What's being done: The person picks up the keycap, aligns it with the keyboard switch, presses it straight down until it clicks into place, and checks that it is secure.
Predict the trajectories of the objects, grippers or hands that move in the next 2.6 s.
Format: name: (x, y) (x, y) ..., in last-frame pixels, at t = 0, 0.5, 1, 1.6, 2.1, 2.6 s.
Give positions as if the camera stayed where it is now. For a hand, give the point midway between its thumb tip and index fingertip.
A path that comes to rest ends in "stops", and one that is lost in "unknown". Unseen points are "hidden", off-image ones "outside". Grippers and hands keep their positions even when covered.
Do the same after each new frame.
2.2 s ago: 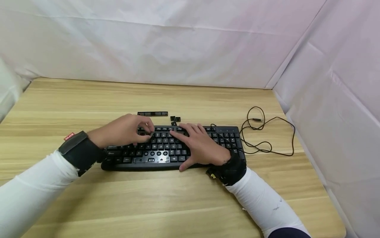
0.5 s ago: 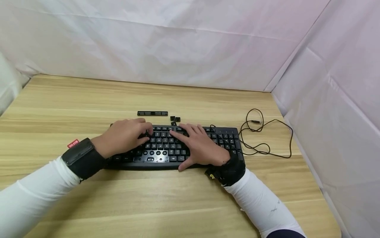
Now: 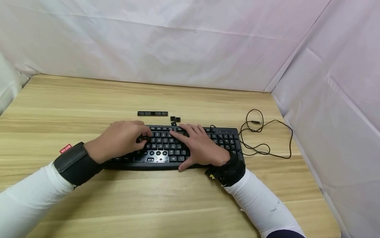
small black keycap: (145, 139) (147, 151) (146, 152) hidden hidden (146, 152)
left hand: (147, 141) (146, 154) (146, 155) (143, 157) (142, 159) (151, 130)

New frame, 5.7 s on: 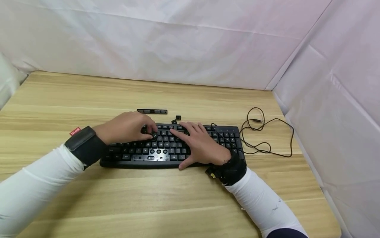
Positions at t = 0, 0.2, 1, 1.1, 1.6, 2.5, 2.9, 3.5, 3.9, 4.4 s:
small black keycap: (154, 135) (154, 135) (154, 135) (155, 136) (164, 146) (166, 150) stops
left hand: (153, 136) (154, 136) (155, 139) (155, 139) (163, 149) (166, 153) (163, 155) (163, 158) (161, 140) unknown

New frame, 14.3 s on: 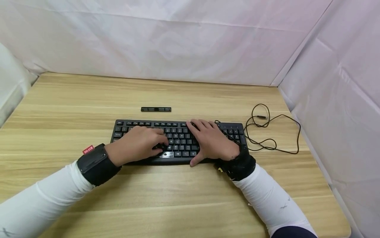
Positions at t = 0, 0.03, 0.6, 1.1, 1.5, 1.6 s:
left hand: (164, 150) (164, 150) (164, 150) (163, 150) (163, 142) unknown

